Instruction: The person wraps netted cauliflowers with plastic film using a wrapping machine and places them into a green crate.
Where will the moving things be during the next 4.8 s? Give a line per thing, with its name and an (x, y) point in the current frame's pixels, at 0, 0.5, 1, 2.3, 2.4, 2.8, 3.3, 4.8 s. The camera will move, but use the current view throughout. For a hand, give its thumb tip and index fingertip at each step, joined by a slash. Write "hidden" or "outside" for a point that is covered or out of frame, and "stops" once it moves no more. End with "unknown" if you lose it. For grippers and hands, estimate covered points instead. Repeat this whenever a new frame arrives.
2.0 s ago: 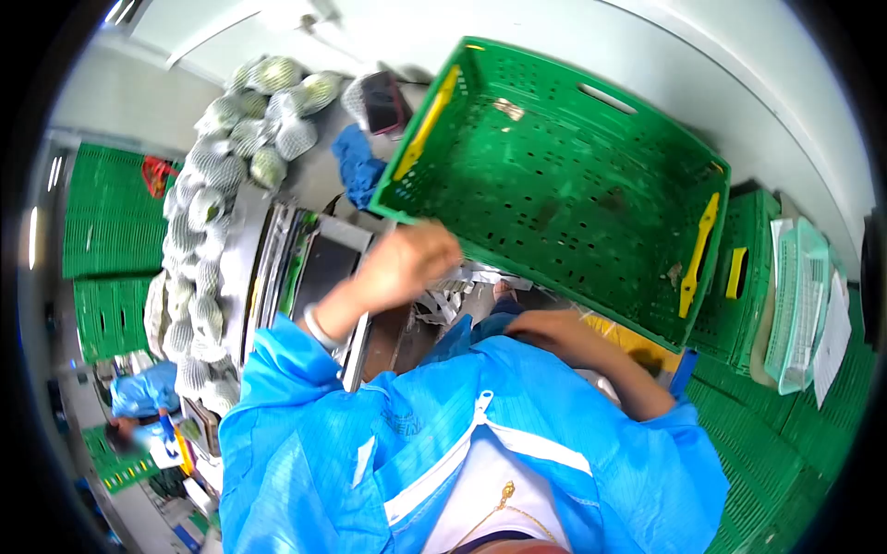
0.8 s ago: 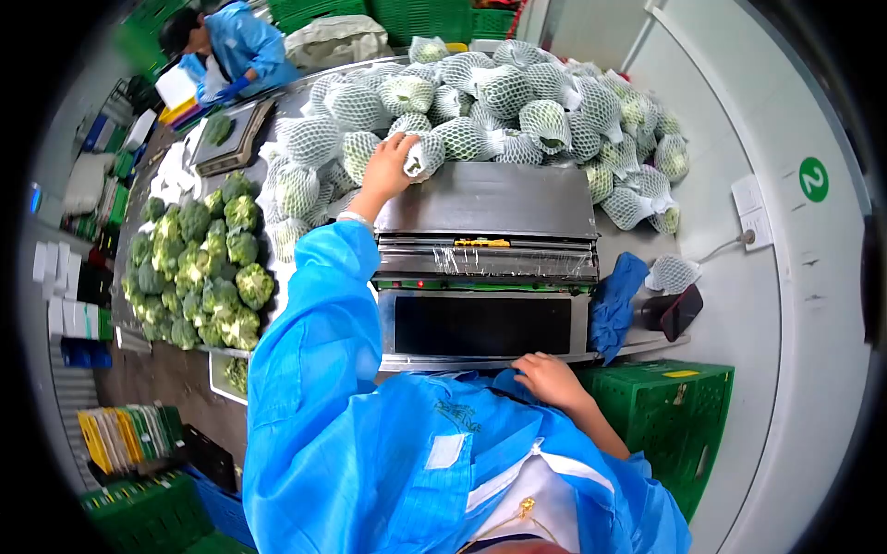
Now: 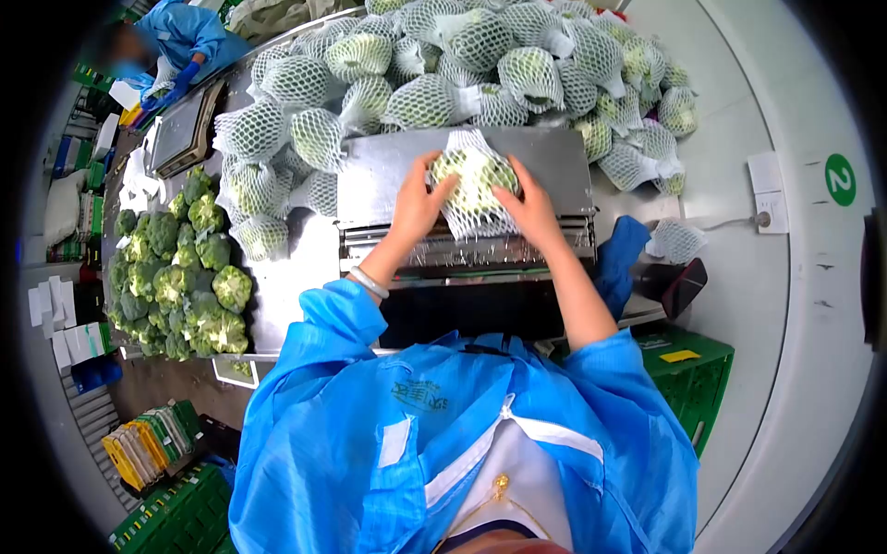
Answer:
netted cauliflower: (475, 183) (471, 175) (471, 175) (492, 326) (491, 329) (490, 338) (503, 432) (681, 374)
left hand: (453, 178)/(437, 153) (422, 245)/(411, 251) (401, 129)/(406, 131) (428, 301)/(429, 320) (429, 302)/(422, 312) (472, 321)/(472, 311) (562, 379)/(553, 384) (332, 98)/(285, 78)
right hand: (494, 189)/(513, 156) (549, 240)/(559, 242) (531, 133)/(529, 132) (557, 313)/(549, 333) (556, 317)/(555, 333) (528, 323)/(525, 322) (533, 428)/(530, 410) (711, 377)/(722, 387)

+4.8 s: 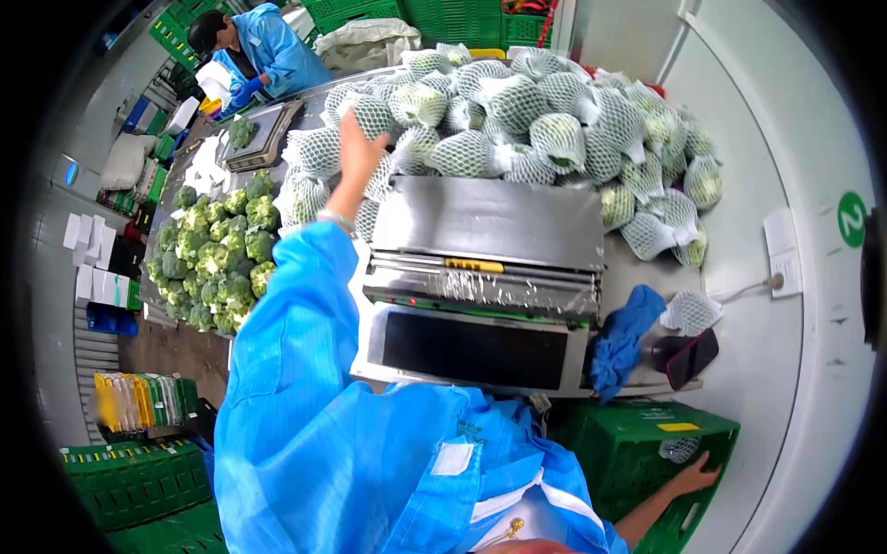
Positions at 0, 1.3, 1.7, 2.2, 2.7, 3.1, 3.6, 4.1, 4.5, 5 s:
netted cauliflower: (366, 118) (505, 227) (505, 227) (507, 228) (477, 326) (493, 354) (490, 353) (493, 482) (576, 495) (669, 473)
left hand: (386, 136)/(350, 110) (419, 270)/(406, 271) (390, 223)/(389, 243) (488, 256)/(495, 191) (458, 300)/(470, 324) (434, 343)/(438, 358) (478, 343)/(478, 333) (549, 433)/(536, 440) (586, 441)/(585, 454) (669, 474)/(692, 448)
right hand: (710, 453)/(721, 465) (571, 299)/(591, 297) (629, 280)/(621, 282) (526, 231)/(543, 215) (495, 357)/(514, 338) (528, 355)/(526, 374) (528, 349)/(531, 353) (533, 455)/(533, 452) (564, 537)/(606, 487) (661, 485)/(676, 476)

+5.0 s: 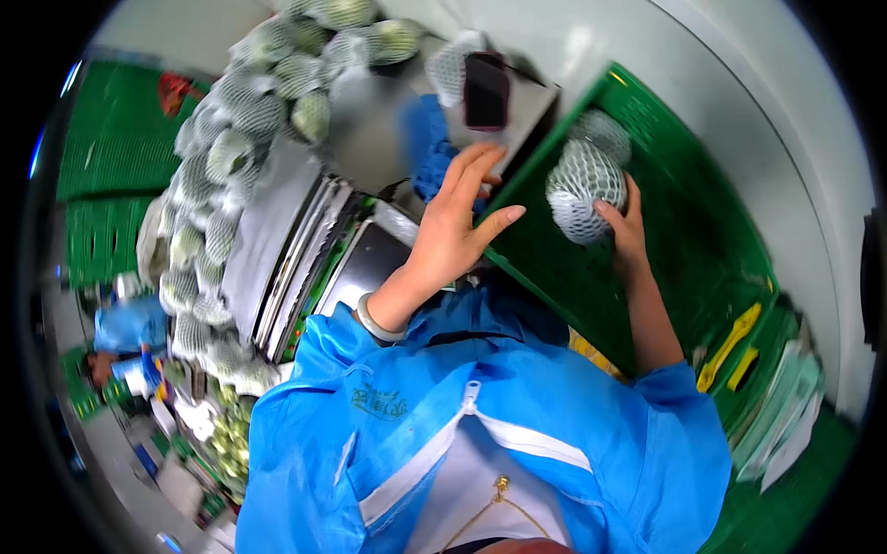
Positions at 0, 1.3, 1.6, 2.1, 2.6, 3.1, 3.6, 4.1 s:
netted cauliflower: (585, 190) hidden hidden hidden hidden hidden (505, 217) (505, 217)
netted cauliflower: (179, 289) (179, 289) (179, 289) (179, 289) (179, 289) (173, 279) (249, 237) (258, 231)
steel wrapping machine lid: (270, 229) (232, 246) (244, 237) (267, 231) (280, 234) stops
yellow plastic film roll: hidden (262, 238) (262, 239) (284, 238) hidden hidden hidden hidden
left hand: (519, 211)/(504, 158) (221, 337)/(215, 331) (242, 280)/(247, 277) (255, 273)/(258, 273) (243, 359)/(246, 336) (179, 287)/(161, 293) (252, 268)/(226, 249) (271, 324)/(272, 329)
right hand: (596, 208)/(620, 176) (279, 154)/(273, 141) (256, 160)/(256, 161) (286, 164)/(285, 163) (272, 220)/(286, 225) (282, 296)/(286, 295) (247, 253)/(226, 219) (315, 215)/(327, 200)

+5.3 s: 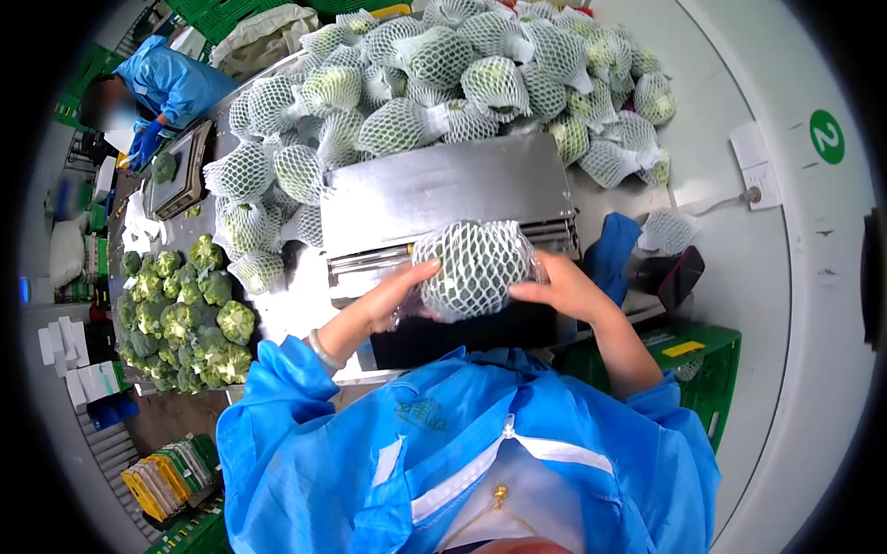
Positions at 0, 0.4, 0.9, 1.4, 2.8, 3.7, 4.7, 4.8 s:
netted cauliflower: (473, 269) (485, 332) (480, 338) (476, 454) (655, 433) hidden hidden hidden
left hand: (436, 261)/(452, 264) (431, 345)/(439, 357) (441, 316)/(440, 315) (543, 383)/(522, 398) (651, 390)/(662, 396) (663, 408)/(679, 406) (400, 180)/(412, 182) (415, 189)/(415, 181)
right hand: (511, 291)/(505, 263) (528, 329)/(535, 348) (525, 328)/(530, 331) (483, 441)/(480, 435) (667, 456)/(663, 429) (628, 376)/(636, 366) (440, 207)/(461, 161) (467, 213)/(481, 177)

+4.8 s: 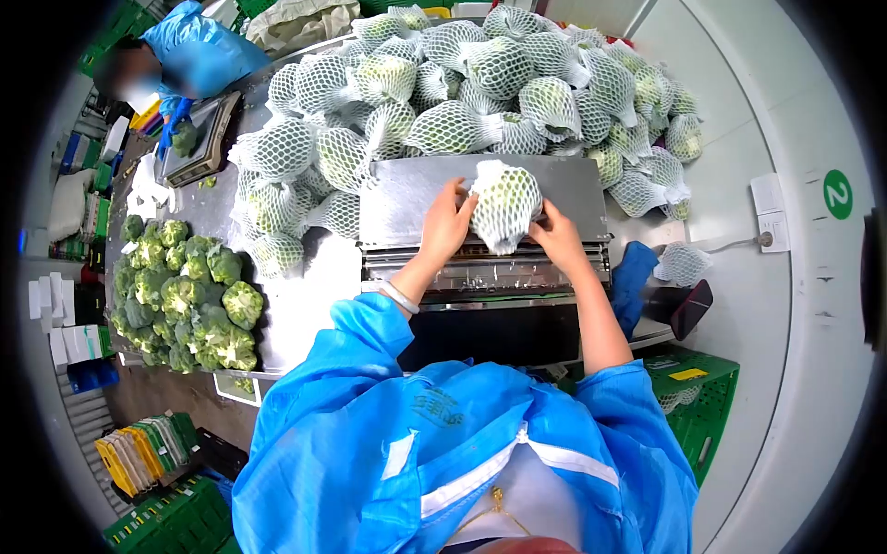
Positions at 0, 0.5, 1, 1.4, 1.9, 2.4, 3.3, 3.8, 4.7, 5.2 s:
netted cauliflower: (504, 205) (508, 207) (508, 207) (510, 209) (514, 337) (502, 348) (500, 456) (623, 437) (678, 418) (681, 417)
left hand: (471, 193)/(467, 185) (441, 277)/(424, 277) (429, 158)/(437, 163) (512, 244)/(484, 178) (493, 310)/(504, 324) (450, 331)/(444, 339) (575, 419)/(572, 420) (642, 423)/(630, 412) (645, 387)/(679, 356) (328, 114)/(272, 95)
right hand: (520, 225)/(533, 191) (580, 271)/(591, 271) (613, 166)/(602, 163) (548, 200)/(536, 203) (545, 347)/(557, 353) (563, 334)/(565, 350) (552, 444)/(561, 439) (657, 474)/(672, 444) (701, 414)/(709, 420) (615, 319)/(618, 308)

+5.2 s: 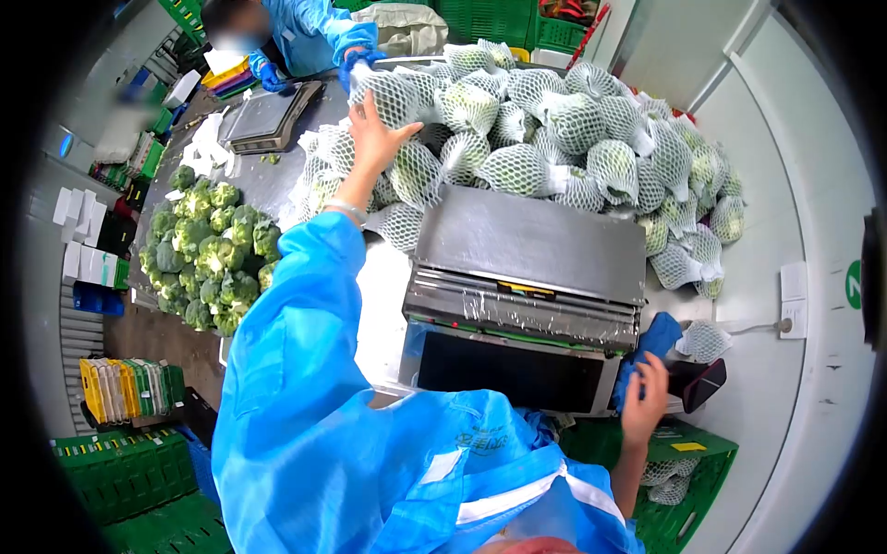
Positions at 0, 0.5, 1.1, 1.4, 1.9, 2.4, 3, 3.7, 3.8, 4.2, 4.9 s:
netted cauliflower: (385, 98) (389, 89) (557, 252) (568, 258) (568, 258) (568, 258) (549, 315) (507, 385) (502, 389) (496, 455) (586, 521)
left hand: (414, 127)/(366, 94) (395, 92)/(364, 71) (540, 278)/(540, 235) (460, 272)/(450, 267) (482, 298)/(474, 302) (562, 188)/(561, 199) (560, 288)/(546, 287) (463, 356)/(458, 368) (472, 361)/(463, 362) (533, 423)/(527, 424) (648, 503)/(632, 511)
right hand: (637, 377)/(641, 366) (544, 369)/(543, 360) (579, 287)/(591, 235) (641, 323)/(655, 306) (613, 327)/(621, 334) (674, 259)/(665, 257) (590, 326)/(604, 301) (578, 390)/(577, 405) (568, 389)/(573, 402) (527, 425)/(522, 421) outside/(653, 529)

